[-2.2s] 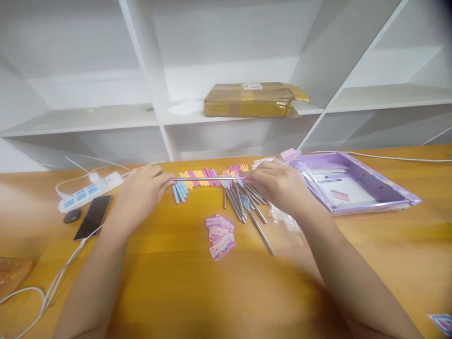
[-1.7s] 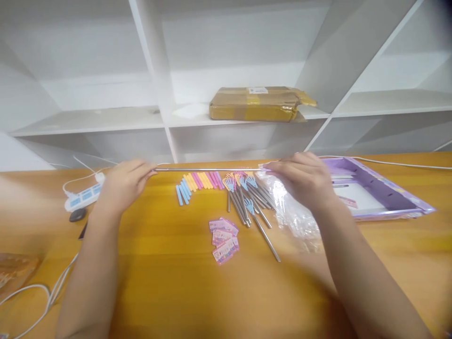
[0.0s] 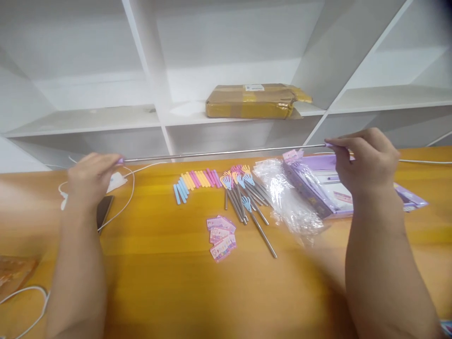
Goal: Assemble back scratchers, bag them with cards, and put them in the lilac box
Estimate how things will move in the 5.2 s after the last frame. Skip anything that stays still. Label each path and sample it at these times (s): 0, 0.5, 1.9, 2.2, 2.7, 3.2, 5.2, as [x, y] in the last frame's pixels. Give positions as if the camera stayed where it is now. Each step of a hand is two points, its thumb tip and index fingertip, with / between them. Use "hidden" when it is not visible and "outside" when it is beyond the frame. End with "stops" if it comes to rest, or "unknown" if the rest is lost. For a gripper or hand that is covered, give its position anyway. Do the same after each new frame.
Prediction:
purple telescopic back scratcher: [225, 153] [218, 162] [217, 193] [219, 197] [216, 194] [219, 174] [227, 146]
left hand: [122, 160]/[123, 161] [154, 170]/[157, 167] [199, 196]/[201, 195] [203, 201]/[200, 201] [196, 197]/[193, 199] [164, 177]/[164, 178] unknown
right hand: [331, 143]/[325, 142] [284, 158]/[282, 160] [233, 191]/[236, 195] [246, 191]/[246, 200] [248, 186]/[247, 195] [283, 166]/[276, 172] [376, 142]/[370, 135]

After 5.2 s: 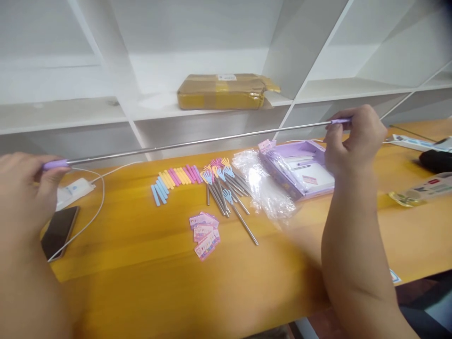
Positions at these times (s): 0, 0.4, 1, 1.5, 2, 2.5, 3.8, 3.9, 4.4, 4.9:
purple telescopic back scratcher: [201, 142] [207, 143] [192, 170] [189, 193] [190, 193] [189, 180] [198, 151] [200, 149] [195, 150] [190, 148]
right hand: [330, 130]/[325, 125] [334, 132]/[331, 127] [256, 159]/[246, 159] [215, 187]/[204, 192] [209, 191]/[204, 193] [229, 174]/[223, 177] [286, 139]/[278, 140] [289, 137]/[282, 138] [290, 139]/[285, 140] [304, 137]/[294, 138]

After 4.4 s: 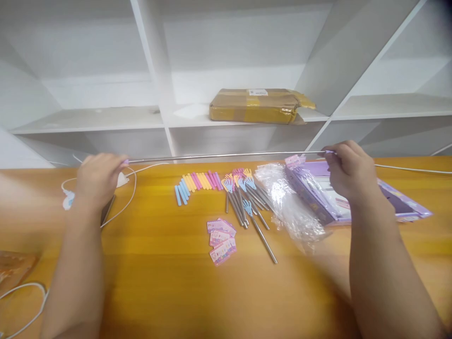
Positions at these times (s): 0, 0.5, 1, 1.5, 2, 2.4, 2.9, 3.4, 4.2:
purple telescopic back scratcher: [225, 155] [221, 154] [219, 170] [216, 198] [217, 200] [216, 203] [214, 201] [214, 201] [213, 165]
left hand: [125, 161]/[126, 161] [103, 161]/[107, 160] [149, 174]/[155, 173] [204, 201]/[204, 200] [196, 207]/[218, 201] [197, 210]/[217, 202] [202, 204]/[199, 203] [203, 203]/[196, 203] [160, 168]/[153, 174]
right hand: [327, 155]/[321, 156] [345, 154]/[332, 154] [301, 170]/[279, 167] [243, 196]/[227, 196] [233, 201]/[229, 203] [235, 204]/[227, 205] [232, 203]/[225, 203] [233, 200]/[232, 204] [282, 167]/[269, 167]

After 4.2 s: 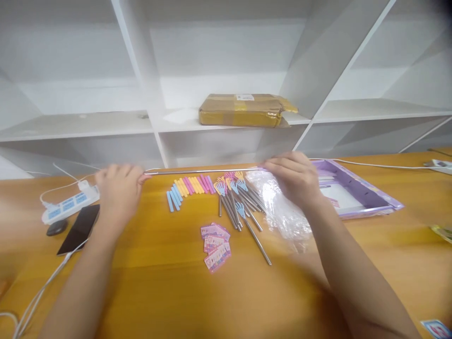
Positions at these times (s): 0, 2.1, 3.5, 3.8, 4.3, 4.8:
purple telescopic back scratcher: [205, 170] [246, 162] [207, 200] [207, 198] [200, 197] [201, 197]
left hand: [150, 176]/[143, 182] [139, 177]/[137, 172] [192, 203]/[191, 202] [192, 202]/[189, 203] [191, 205]/[189, 210] [189, 210]/[190, 204]
right hand: [271, 170]/[259, 170] [343, 152]/[327, 153] [226, 203]/[221, 182] [228, 198]/[228, 199] [275, 177]/[276, 179] unknown

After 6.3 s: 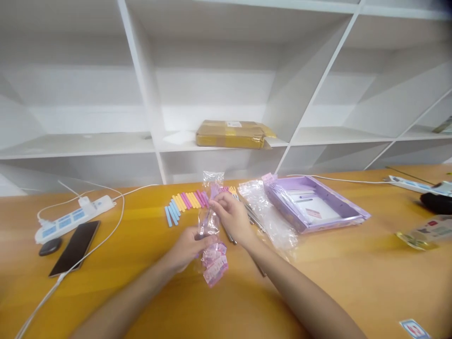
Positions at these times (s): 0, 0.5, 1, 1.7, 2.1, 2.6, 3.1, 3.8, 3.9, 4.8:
purple telescopic back scratcher: [208, 217] [214, 214] [212, 213] [201, 226] [201, 223] [207, 215] [202, 218] [186, 210] [183, 208] [180, 208]
clear plastic sleeve bag: [210, 207] [209, 197] [171, 206] [159, 206] [161, 206] [175, 206] [177, 208] [160, 197] [158, 197] [167, 199]
left hand: [218, 237]/[217, 241] [218, 234]/[215, 240] [180, 202]/[180, 209] [166, 195]/[165, 206] [172, 198]/[173, 207] [191, 208]/[187, 203] [195, 216]/[193, 215] [194, 209]/[193, 211] [188, 205]/[188, 207] [193, 212]/[195, 214]
right hand: [214, 199]/[215, 207] [216, 200]/[214, 209] [212, 215]/[210, 226] [204, 229]/[209, 235] [204, 226]/[208, 232] [211, 218]/[211, 203] [213, 234]/[216, 192] [211, 225]/[213, 198] [214, 225]/[210, 204] [210, 233]/[216, 235]

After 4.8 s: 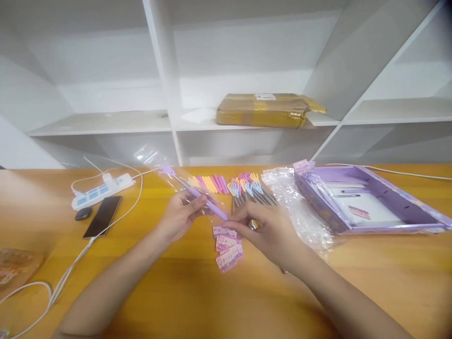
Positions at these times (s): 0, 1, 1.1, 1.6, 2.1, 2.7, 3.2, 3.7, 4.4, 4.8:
purple telescopic back scratcher: [193, 191] [195, 192] [194, 190] [192, 185] [200, 189] [205, 187] [201, 185] [203, 187] [210, 189] [212, 204]
clear plastic sleeve bag: [179, 181] [182, 179] [184, 180] [186, 179] [197, 184] [201, 180] [196, 180] [199, 181] [208, 184] [211, 201]
left hand: [207, 197]/[210, 200] [211, 199]/[214, 204] [212, 200]/[215, 205] [219, 208]/[220, 209] [219, 209]/[219, 200] [228, 232]/[232, 214] [225, 225]/[223, 211] [227, 229]/[224, 225] [221, 234]/[221, 222] [223, 250]/[221, 243]
right hand: [226, 223]/[232, 226] [231, 222]/[227, 225] [231, 222]/[227, 225] [224, 226]/[226, 218] [225, 225]/[221, 229] [221, 221]/[226, 213] [225, 218]/[233, 212] [221, 222]/[220, 236] [222, 224]/[215, 246] [225, 247]/[216, 267]

